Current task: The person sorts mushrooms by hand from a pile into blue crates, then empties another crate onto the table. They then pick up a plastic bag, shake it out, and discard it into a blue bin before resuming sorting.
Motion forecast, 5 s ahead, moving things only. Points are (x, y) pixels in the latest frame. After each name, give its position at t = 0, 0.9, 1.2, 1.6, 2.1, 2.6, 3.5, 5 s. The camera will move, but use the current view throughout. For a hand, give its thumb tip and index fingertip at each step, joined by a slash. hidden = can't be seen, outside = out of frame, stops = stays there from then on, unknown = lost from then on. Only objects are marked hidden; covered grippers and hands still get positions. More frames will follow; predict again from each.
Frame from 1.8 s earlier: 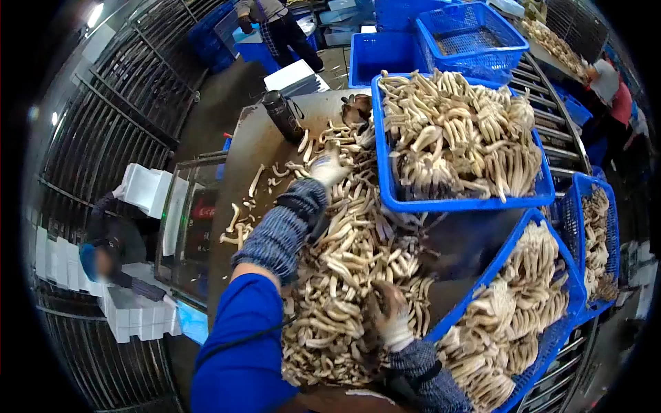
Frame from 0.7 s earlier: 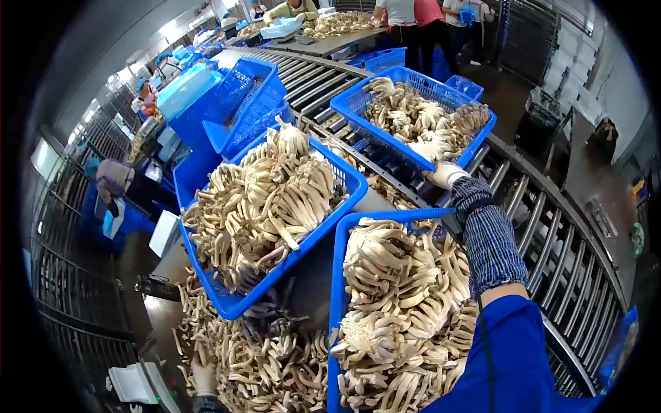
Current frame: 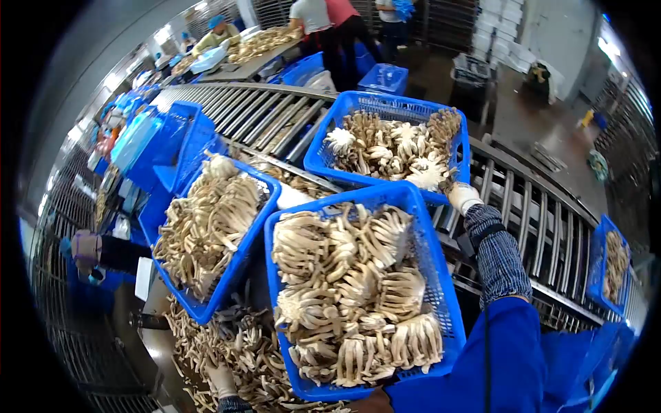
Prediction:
blue crate partly filled with mushrooms: (390, 148) (539, 203) (539, 206) (531, 209) (499, 217) hidden hidden hidden
pile of loose mushrooms: (227, 351) (227, 351) (227, 351) (227, 351) (227, 351) (219, 389) (219, 396) (218, 407)
left hand: (218, 359)/(206, 352) (267, 350)/(251, 336) (262, 347)/(242, 336) (277, 351)/(251, 335) (272, 332)/(258, 319) (227, 371)/(222, 362) (220, 408)/(215, 401) outside/(220, 408)
right hand: (443, 182)/(451, 183) (506, 249)/(506, 248) (511, 254)/(512, 250) (507, 259)/(517, 248) (500, 259)/(509, 248) (279, 371)/(271, 358) (241, 390)/(229, 376) (241, 402)/(228, 395)

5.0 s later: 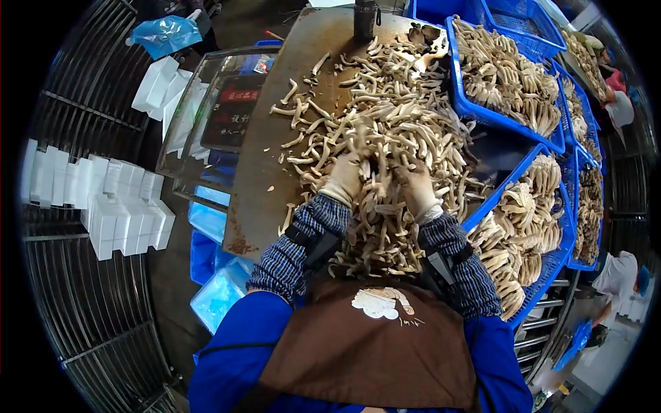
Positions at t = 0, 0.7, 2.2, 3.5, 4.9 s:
pile of loose mushrooms: (382, 150) (376, 146) (394, 151) (381, 111) (391, 102)
left hand: (374, 158)/(381, 153) (379, 162)/(376, 148) (392, 165)/(385, 151) (370, 136)/(361, 118) (370, 74)/(367, 77)
right hand: (397, 174)/(394, 154) (399, 164)/(392, 147) (407, 183)/(405, 166) (418, 77)/(423, 67) (450, 111)/(448, 105)

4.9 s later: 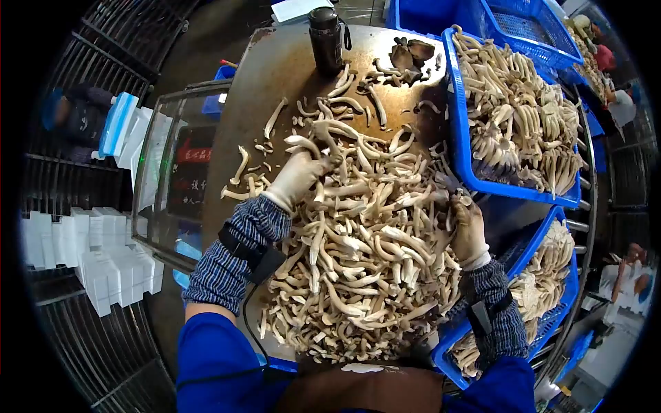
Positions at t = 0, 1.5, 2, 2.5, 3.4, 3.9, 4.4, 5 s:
pile of loose mushrooms: (362, 243) (356, 266) (352, 255) (347, 250) (337, 242) (347, 252) (360, 243) (363, 249)
left hand: (333, 159)/(331, 156) (385, 253)/(385, 231) (355, 249)/(353, 228) (352, 256)/(338, 224) (331, 268)/(326, 236) (357, 140)/(351, 116) (367, 115)/(367, 104) (342, 115)/(324, 120)
right hand: (451, 202)/(449, 188) (408, 256)/(405, 238) (396, 265)/(389, 233) (381, 241)/(375, 216) (347, 147)/(356, 129) (310, 165)/(314, 153) (324, 185)/(323, 178) (386, 217)/(387, 182)

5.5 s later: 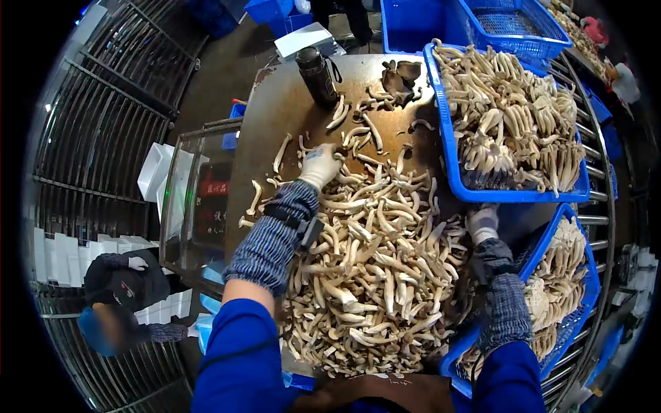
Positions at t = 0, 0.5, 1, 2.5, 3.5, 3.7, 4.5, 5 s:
pile of loose mushrooms: (372, 263) (380, 265) (360, 268) (364, 277) (349, 200) stops
left hand: (339, 157)/(335, 143) (349, 146)/(348, 145) (255, 259)/(252, 251) (348, 362)/(338, 346) (307, 291)/(293, 258) (300, 322)/(291, 304) (371, 324)/(371, 305) (296, 376)/(299, 377)
right hand: (471, 206)/(481, 198) (440, 224)/(442, 215) (451, 248)/(451, 238) (415, 362)/(421, 349) (383, 276)/(383, 260) (419, 273)/(435, 260) (370, 352)/(371, 337) (447, 378)/(444, 364)

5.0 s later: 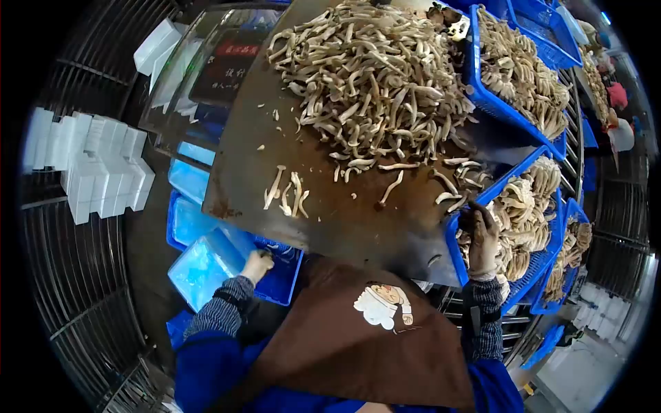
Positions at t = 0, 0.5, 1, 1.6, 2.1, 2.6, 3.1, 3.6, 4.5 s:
blue perforated mushroom crate: (511, 227) (501, 233) (475, 232) (480, 226) (493, 248) (491, 257) (491, 261) (501, 254) (446, 129)
pile of loose mushrooms: (372, 83) (372, 83) (372, 83) (384, 74) (390, 85) stops
left hand: (271, 252)/(272, 255) (388, 219)/(394, 200) (478, 177)/(486, 164) (414, 164)/(429, 136) (460, 216)/(464, 196) (453, 203)/(458, 191) (439, 240)/(455, 210) (426, 231)/(423, 220) (379, 167)/(378, 164)
right hand: (477, 210)/(470, 200) (552, 270)/(553, 263) (527, 278)/(532, 277) (534, 276)/(528, 270) (543, 302)/(542, 297) (559, 312)/(554, 306) (558, 314)/(561, 306) (601, 268)/(599, 255) (522, 209)/(512, 194)

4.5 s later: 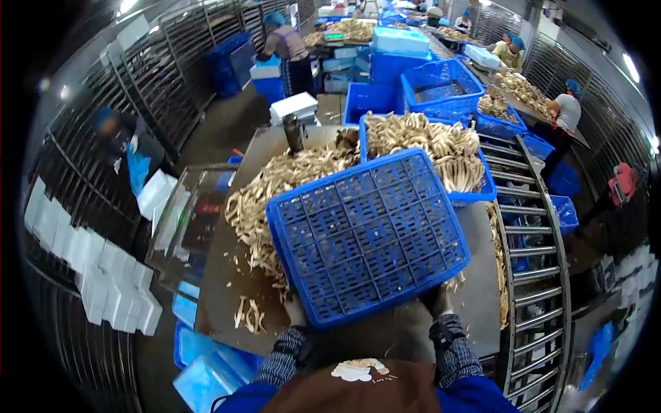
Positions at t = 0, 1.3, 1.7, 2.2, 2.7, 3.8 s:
blue perforated mushroom crate: (367, 237) outside outside outside outside outside
wooden stick: hidden hidden outside (467, 408) outside outside
left hand: (293, 283)/(298, 282) outside outside (470, 410)/(473, 403) outside outside/(467, 406)
right hand: (445, 275)/(431, 266) outside outside outside outside outside

